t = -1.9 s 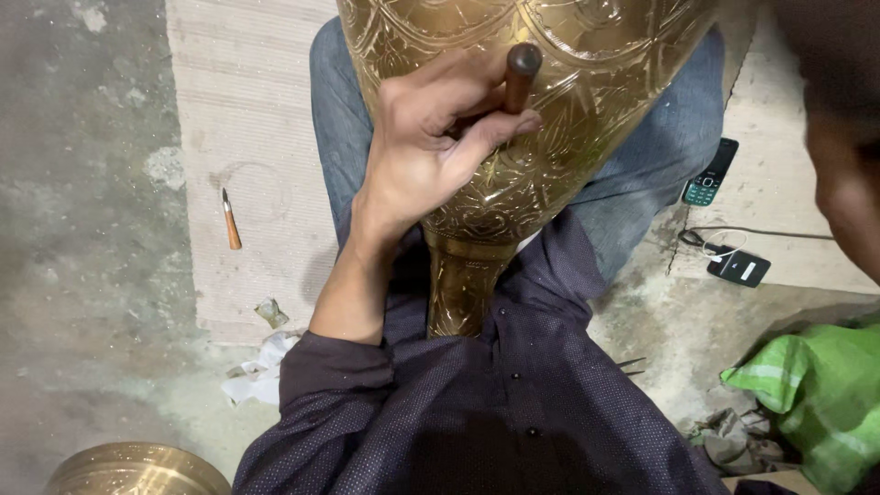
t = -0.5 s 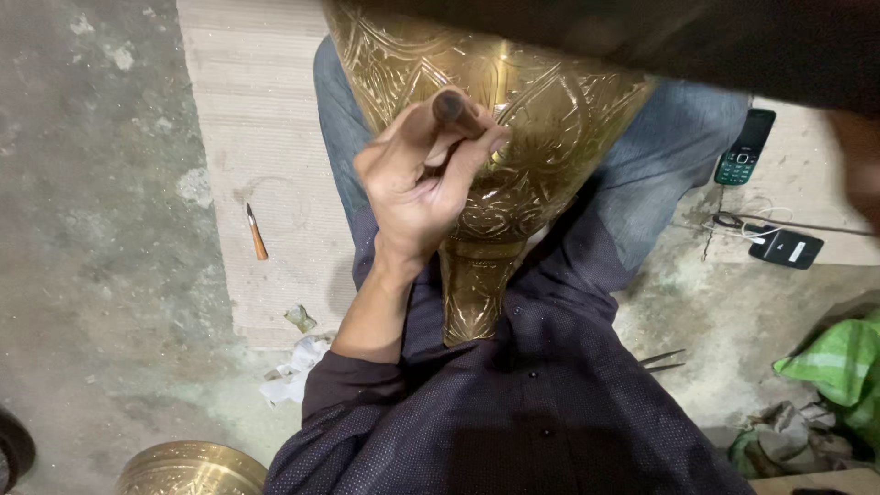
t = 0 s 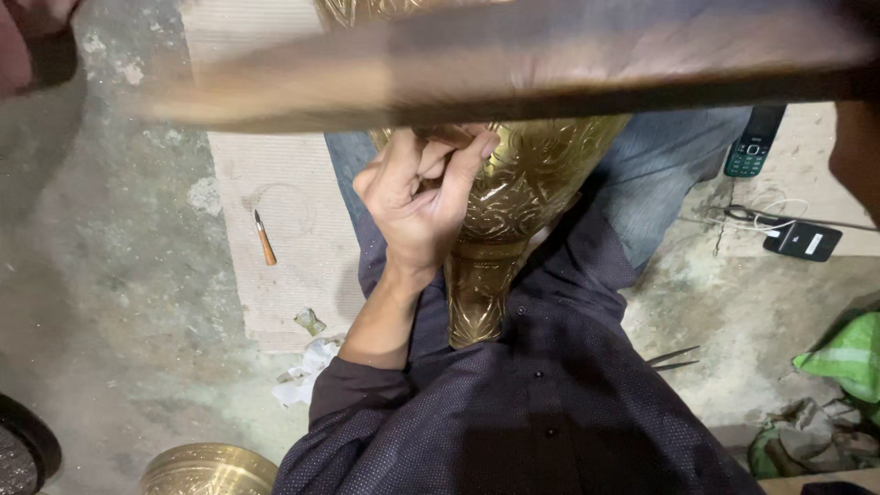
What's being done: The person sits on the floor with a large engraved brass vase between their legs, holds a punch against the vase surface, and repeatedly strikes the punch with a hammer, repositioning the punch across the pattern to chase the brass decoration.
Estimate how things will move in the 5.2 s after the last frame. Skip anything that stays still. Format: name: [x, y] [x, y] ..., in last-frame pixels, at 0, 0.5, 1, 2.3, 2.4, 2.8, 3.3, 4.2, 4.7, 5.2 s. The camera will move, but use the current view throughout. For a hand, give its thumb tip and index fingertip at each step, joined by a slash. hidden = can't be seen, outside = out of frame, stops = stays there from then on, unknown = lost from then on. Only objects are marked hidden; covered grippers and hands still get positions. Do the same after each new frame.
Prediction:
orange-handled metal punch: [470, 131] [470, 134] hidden outside outside outside outside [564, 2] [611, 19] [624, 26]
long wooden striking bat: [509, 69] [517, 73] [453, 125] [819, 47] [802, 54] [785, 50] [691, 42] [819, 10] [812, 31] outside
large engraved brass vase: [509, 158] [509, 158] [509, 158] [557, 81] [562, 76] [580, 82] [564, 82] [536, 100] stops
left hand: [486, 132]/[461, 146] [481, 140]/[463, 159] [470, 156]/[455, 172] [518, 16]/outside [526, 7]/outside [574, 16]/outside [577, 35]/outside [572, 39]/outside [604, 65]/outside [599, 67]/[628, 0]
right hand: [768, 97]/[755, 68] [748, 104]/[726, 72] [728, 99]/[693, 73] [697, 145]/[727, 119] [706, 148]/[723, 123] [684, 165]/[713, 134] [689, 149]/[747, 89] [799, 92]/[809, 64] [811, 87]/outside [805, 106]/[845, 60]

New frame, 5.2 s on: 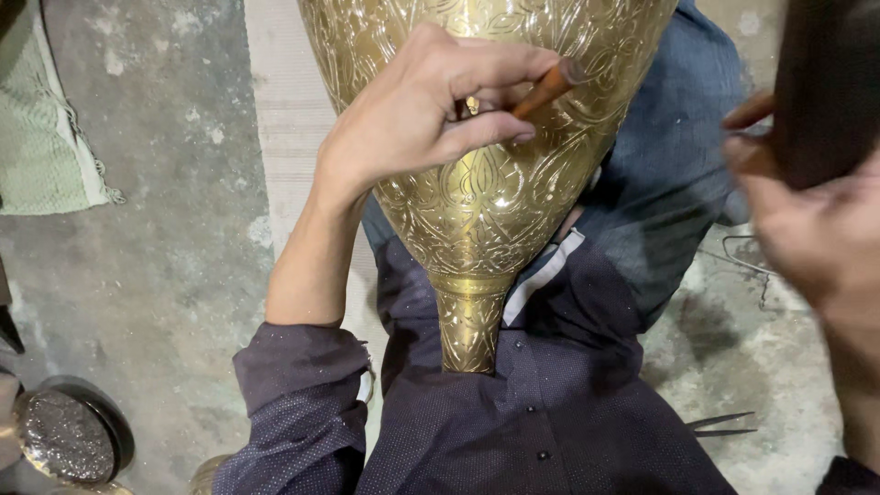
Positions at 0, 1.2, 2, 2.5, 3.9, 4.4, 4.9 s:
orange-handled metal punch: [542, 94] [537, 116] [520, 121] [516, 128] [494, 135] [489, 143] [484, 145]
long wooden striking bat: [829, 83] [765, 111] [820, 107] [723, 92] [658, 98] [595, 103] [774, 131]
left hand: [526, 127]/[540, 73] [523, 147]/[552, 87] [510, 152]/[520, 98] [514, 160]/[518, 109] [503, 162]/[489, 130] [501, 160]/[489, 139] [493, 163]/[486, 120]
right hand: [750, 154]/[772, 111] [742, 179]/[759, 127] [751, 183]/[749, 136] [753, 179]/[750, 126] [743, 175]/[741, 141] [737, 177]/[738, 150] [725, 179]/[727, 155]

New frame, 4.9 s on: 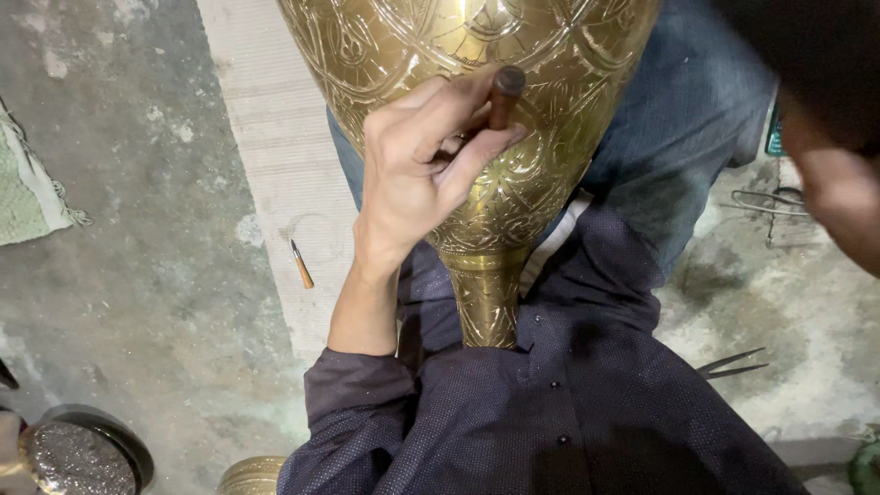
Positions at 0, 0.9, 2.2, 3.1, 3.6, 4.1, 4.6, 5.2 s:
orange-handled metal punch: [502, 106] [486, 117] [488, 134] [516, 117] [539, 127] [561, 140] [569, 166] [571, 187]
long wooden striking bat: [811, 55] [791, 65] [764, 93] [772, 86] [796, 118] [725, 125] [647, 143] [753, 258]
left hand: [512, 126]/[503, 77] [506, 130]/[491, 72] [502, 143]/[486, 88] [525, 141]/[521, 81] [535, 155]/[544, 99] [555, 182]/[581, 119] [550, 200]/[589, 144] [532, 220]/[588, 185]
right hand: [756, 115]/[757, 89] [756, 119]/[763, 100] [739, 163]/[745, 133] [740, 155]/[753, 128] [727, 184]/[742, 164] [703, 209]/[737, 205] [669, 248]/[696, 251] [642, 264]/[665, 278]

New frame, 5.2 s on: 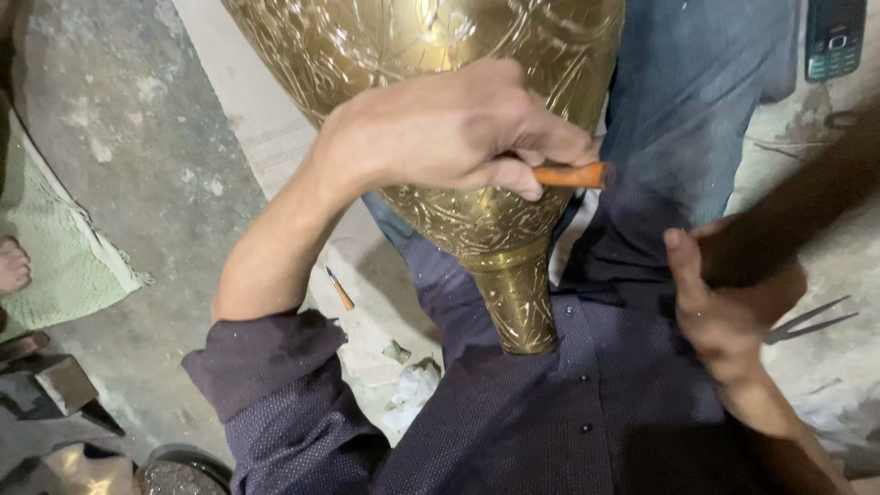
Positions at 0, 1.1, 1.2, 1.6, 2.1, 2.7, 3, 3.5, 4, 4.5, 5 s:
orange-handled metal punch: [562, 176] [554, 198] [554, 200] [550, 203] [308, 33] [426, 16] [422, 50] [434, 59] [446, 66] [436, 58] [443, 63]
long wooden striking bat: [797, 206] [782, 242] [627, 146] [779, 239] [784, 87] outside [667, 8] outside outside outside outside
large engraved brass vase: [461, 131] [461, 131] [461, 131] [461, 131] [461, 131] [484, 83] [480, 81] [487, 118] stops
left hand: [525, 218]/[584, 169] [540, 220]/[530, 197] [534, 214]/[506, 199] [524, 217]/[532, 209] [366, 64]/[341, 32] [461, 57]/[441, 3] [464, 72]/[424, 17] [464, 73]/[430, 16] [468, 75]/[446, 48] [466, 76]/[433, 24] [469, 86]/[446, 41]
right hand: [671, 234]/[700, 244] [646, 237]/[665, 239] [635, 249]/[664, 236] [634, 240]/[653, 245] [642, 209]/[663, 221] [662, 166]/[688, 139] [707, 128]/[742, 83] [775, 73]/outside [759, 36]/outside [755, 24]/outside [749, 21]/outside

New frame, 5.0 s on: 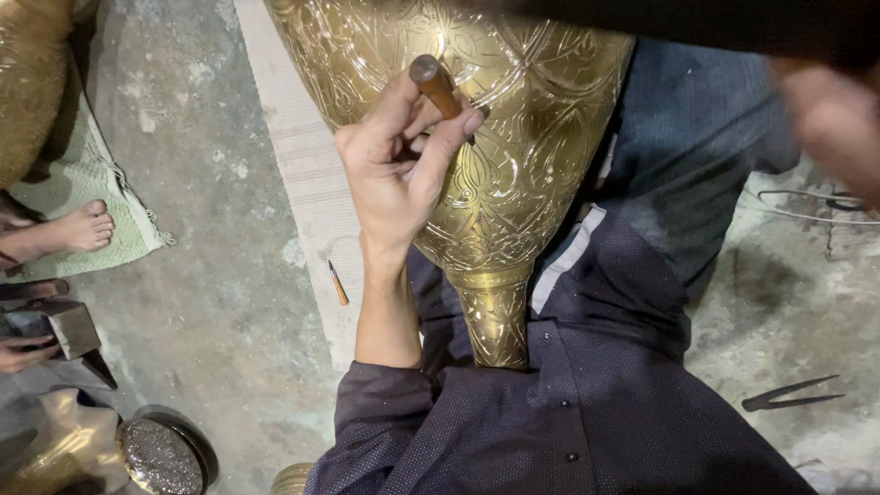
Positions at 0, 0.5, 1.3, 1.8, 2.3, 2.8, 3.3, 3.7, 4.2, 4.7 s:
orange-handled metal punch: [443, 95] [449, 101] [467, 119] [469, 111] [480, 118] [498, 125] [506, 122] [517, 138] [535, 140] [546, 159]
long wooden striking bat: [715, 21] [534, 32] [558, 64] [766, 59] [601, 64] [589, 77] [800, 91] [578, 91] [725, 129] [793, 149]
left hand: [464, 118]/[447, 77] [473, 120]/[463, 88] [487, 130]/[473, 130] [491, 133]/[471, 79] [502, 141]/[486, 83] [512, 149]/[503, 108] [516, 151]/[511, 88] [524, 167]/[519, 130] [531, 178]/[541, 127] [532, 190]/[557, 136]
right hand: [731, 96]/[742, 35] [729, 96]/[743, 38] [729, 107]/[739, 54] [726, 115]/[735, 66] [728, 122]/[737, 73] [729, 132]/[737, 86] [726, 147]/[729, 106] [715, 166]/[712, 129] [719, 199]/[724, 167] [691, 211]/[714, 193]

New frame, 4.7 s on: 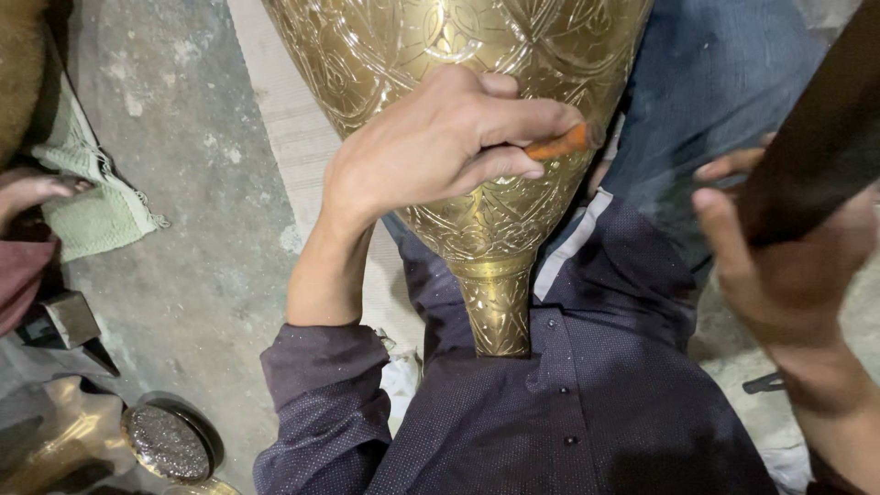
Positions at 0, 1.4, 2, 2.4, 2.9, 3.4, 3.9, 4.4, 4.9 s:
orange-handled metal punch: [554, 144] [516, 142] [482, 156] [397, 161] [294, 166] [359, 119] [401, 86] [406, 79] [412, 75]
long wooden striking bat: [818, 131] [762, 112] [532, 112] [469, 145] [772, 65] [823, 32] [692, 108] [668, 39] [454, 60]
large engraved brass vase: [478, 138] [478, 138] [478, 138] [478, 138] [478, 138] [480, 128] [465, 110] [434, 105] [460, 118]
left hand: [540, 177]/[566, 119] [520, 174]/[524, 117] [505, 167]/[497, 151] [468, 174]/[460, 166] [323, 159]/[288, 149] [396, 125]/[358, 102] [438, 86]/[400, 55] [445, 82]/[399, 42] [439, 91]/[438, 102]
right hand: [705, 197]/[730, 179] [744, 171]/[742, 132] [768, 164]/[715, 93] [788, 150]/[708, 55] [754, 146]/[792, 106] [703, 190]/[727, 177] [641, 215]/[655, 215] [773, 186]/[816, 139] [796, 119]/[824, 82]

